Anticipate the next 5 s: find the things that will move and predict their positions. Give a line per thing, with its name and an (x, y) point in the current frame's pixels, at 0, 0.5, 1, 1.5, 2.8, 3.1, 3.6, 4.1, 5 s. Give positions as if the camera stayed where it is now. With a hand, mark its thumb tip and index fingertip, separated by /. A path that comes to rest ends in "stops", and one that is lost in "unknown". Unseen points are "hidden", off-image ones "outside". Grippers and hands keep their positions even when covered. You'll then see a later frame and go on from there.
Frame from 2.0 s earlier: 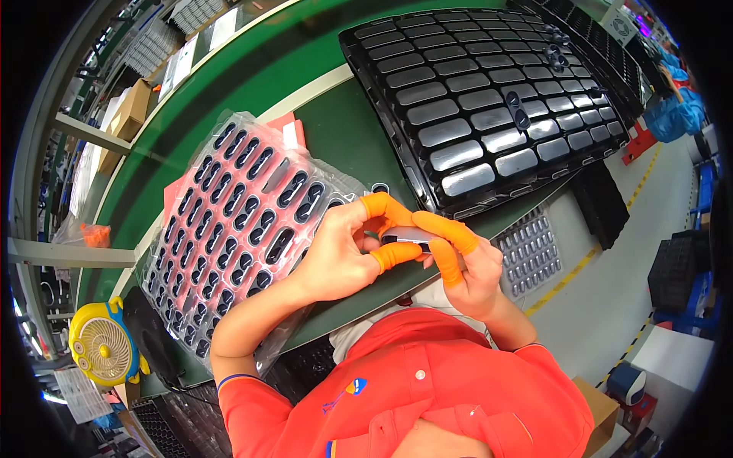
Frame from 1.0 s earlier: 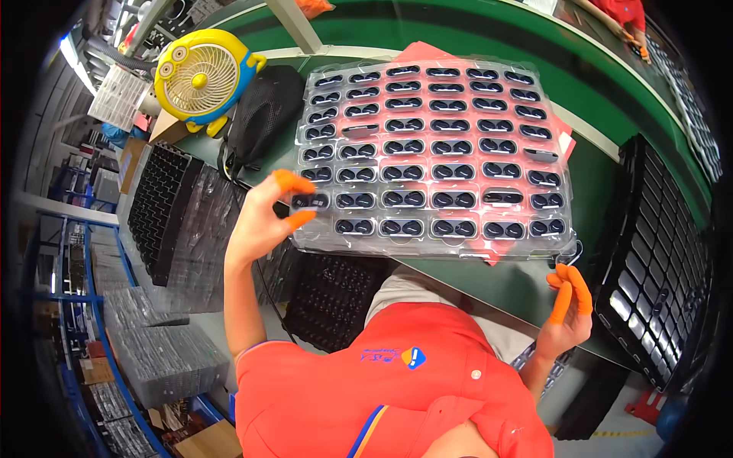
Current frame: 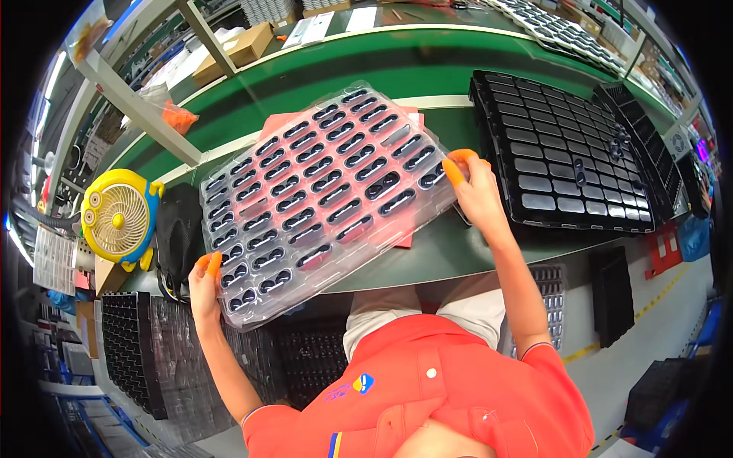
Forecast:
silver earbud case with dark insert: (242, 301) (224, 282) (217, 298) hidden hidden hidden hidden hidden hidden
clear tray of assembled earbud cases: (317, 195) (311, 184) (298, 177) (186, 70) hidden hidden hidden hidden hidden
left hand: (216, 258)/(218, 255) (206, 246)/(214, 236) (181, 246)/(182, 216) unknown
right hand: (447, 165)/(455, 155) (446, 144)/(436, 138) (479, 121)/(465, 105) unknown

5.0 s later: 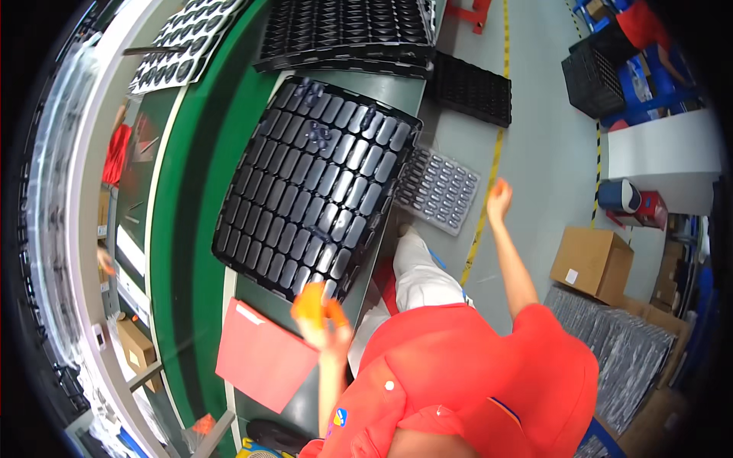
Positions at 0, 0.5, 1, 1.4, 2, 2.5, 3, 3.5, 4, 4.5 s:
clear tray of silver shells: (435, 189) (435, 189) (424, 190) (429, 189) (431, 186) (429, 192) (340, 256) (268, 347) (261, 342) (265, 350)
left hand: (330, 300)/(322, 288) (402, 211)/(400, 209) (374, 195)/(360, 191) (382, 186)/(370, 185) (381, 174)/(381, 175) (376, 161)/(374, 165) (246, 271)/(250, 272) (244, 401)/(242, 395) (265, 400)/(267, 398) (280, 320)/(274, 314)
right hand: (495, 187)/(498, 180) (450, 259)/(450, 259) (454, 225)/(460, 228) (461, 222)/(461, 227) (470, 215)/(467, 215) (491, 247)/(493, 240) (469, 289)/(472, 273) (291, 294)/(289, 292) (267, 274)/(267, 265) (323, 288)/(313, 284)

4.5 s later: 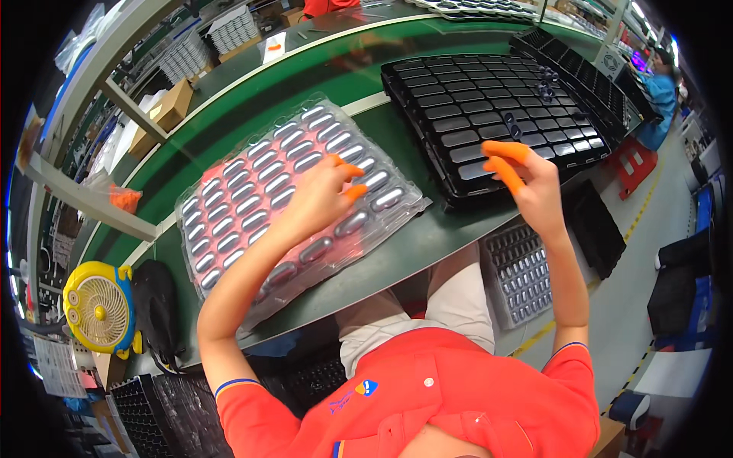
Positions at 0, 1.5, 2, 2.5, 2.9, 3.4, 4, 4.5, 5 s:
clear tray of silver shells: (286, 206) (292, 205) (294, 210) (294, 210) (291, 210) (289, 208) (290, 209) (289, 235) (294, 226)
left hand: (357, 187)/(358, 175) (240, 150)/(235, 153) (317, 184)/(318, 168) (254, 157)/(249, 144) (239, 158)/(237, 155) (232, 150)/(236, 139) (254, 113)/(272, 97) (298, 147)/(322, 135) (338, 190)/(355, 176)
right hand: (495, 165)/(487, 150) (394, 218)/(381, 218) (435, 252)/(426, 256) (427, 266)/(412, 261) (397, 233)/(381, 239) (368, 245)/(353, 247) (300, 347)/(282, 327) (273, 373)/(256, 355) (389, 331)/(383, 323)

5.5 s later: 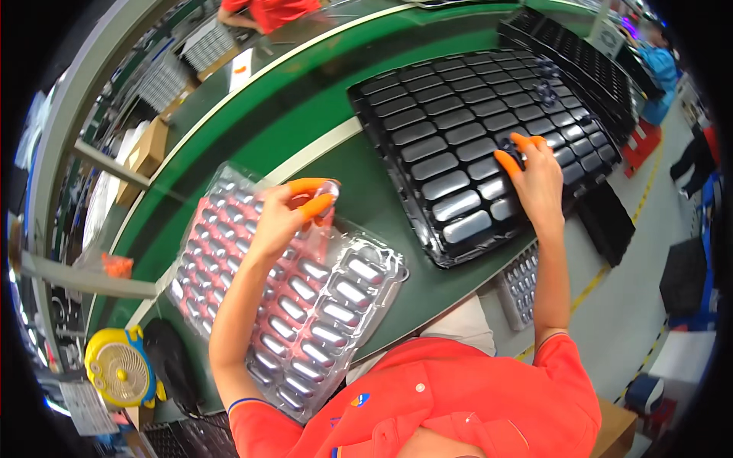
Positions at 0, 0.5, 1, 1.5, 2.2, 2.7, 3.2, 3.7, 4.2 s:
silver oval case shell: (325, 195) (349, 228) (368, 242) (386, 243) (384, 251) (386, 255) (384, 255) (377, 263) (383, 250)
dark earbud case insert: (512, 152) (441, 213) (395, 222) (407, 222) (389, 242) (387, 250) (387, 250) (378, 258) (384, 244)
left hand: (320, 200)/(325, 187) (351, 231)/(363, 213) (364, 244)/(374, 212) (373, 259)/(381, 223) (373, 269)/(380, 229) (374, 274)/(379, 235) (368, 269)/(371, 242) (378, 273)/(374, 252) (375, 255)/(374, 238)
right hand: (511, 152)/(518, 135) (443, 217)/(438, 189) (395, 230)/(389, 194) (421, 223)/(430, 187) (407, 247)/(412, 228) (403, 252)/(407, 235) (395, 255)/(396, 229) (387, 265)/(388, 242) (394, 250)/(392, 228)

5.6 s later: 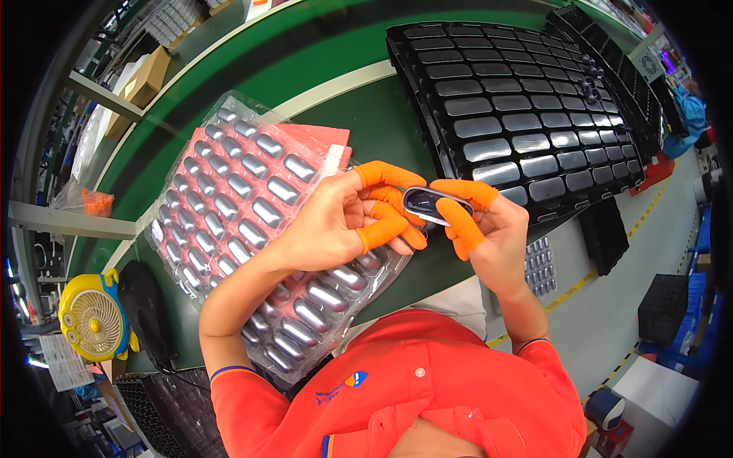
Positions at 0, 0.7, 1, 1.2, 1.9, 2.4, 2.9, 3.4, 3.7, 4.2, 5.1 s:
silver oval case shell: (438, 207) (400, 218) (397, 228) (413, 213) (431, 239) (444, 218) (324, 180) (331, 192) stops
dark earbud case insert: (435, 205) (396, 218) (395, 226) (415, 212) (430, 241) (443, 220) (324, 180) (331, 192) stops
silver oval case shell: hidden hidden hidden hidden hidden hidden hidden (316, 219) (329, 160) (401, 177) (403, 187)
dark earbud case insert: (622, 129) (622, 129) (622, 129) (622, 129) (622, 129) (622, 129) (622, 129) (631, 137) (620, 126) (522, 148) (435, 172)
left hand: (409, 219)/(419, 185) (415, 230)/(416, 207) (419, 231)/(424, 214) (412, 221)/(417, 210) (408, 230)/(410, 212) (407, 222)/(416, 182) (314, 195)/(329, 166) (301, 235)/(318, 212) (323, 183)/(332, 149) (379, 182)/(398, 154) (403, 212)/(412, 154)
right hand: (443, 207)/(437, 186) (421, 243)/(417, 199) (417, 247)/(410, 205) (431, 232)/(428, 187) (447, 222)/(430, 211) (455, 211)/(443, 184) (454, 213)/(455, 178) (629, 142)/(633, 134) (618, 118)/(630, 125) (529, 162)/(541, 155) (443, 191)/(451, 169)

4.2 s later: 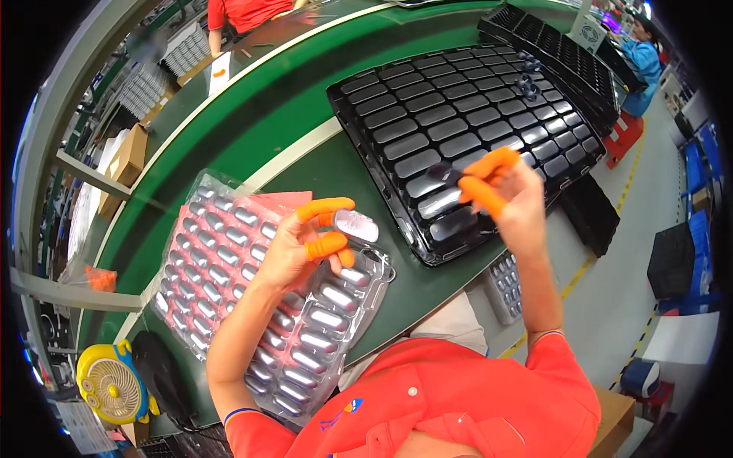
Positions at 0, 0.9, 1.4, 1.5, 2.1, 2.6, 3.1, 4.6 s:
silver oval case shell: (356, 226) (359, 234) (360, 240) (361, 242) (366, 251) (366, 259) (382, 245) (378, 251)
dark earbud case insert: (447, 175) (366, 219) (353, 237) (348, 240) (347, 246) (352, 245) (357, 244) (353, 261)
left hand: (337, 234)/(351, 206) (362, 255)/(362, 204) (365, 261)/(361, 210) (362, 262)/(360, 212) (361, 266)/(363, 230) (365, 266)/(359, 244) (359, 251)/(369, 237) (355, 259)/(368, 234)
right hand: (467, 182)/(477, 172) (394, 229)/(394, 210) (395, 236)/(391, 224) (396, 238)/(386, 230) (387, 249)/(382, 233) (379, 258)/(373, 235) (396, 239)/(390, 220) (388, 256)/(380, 239)

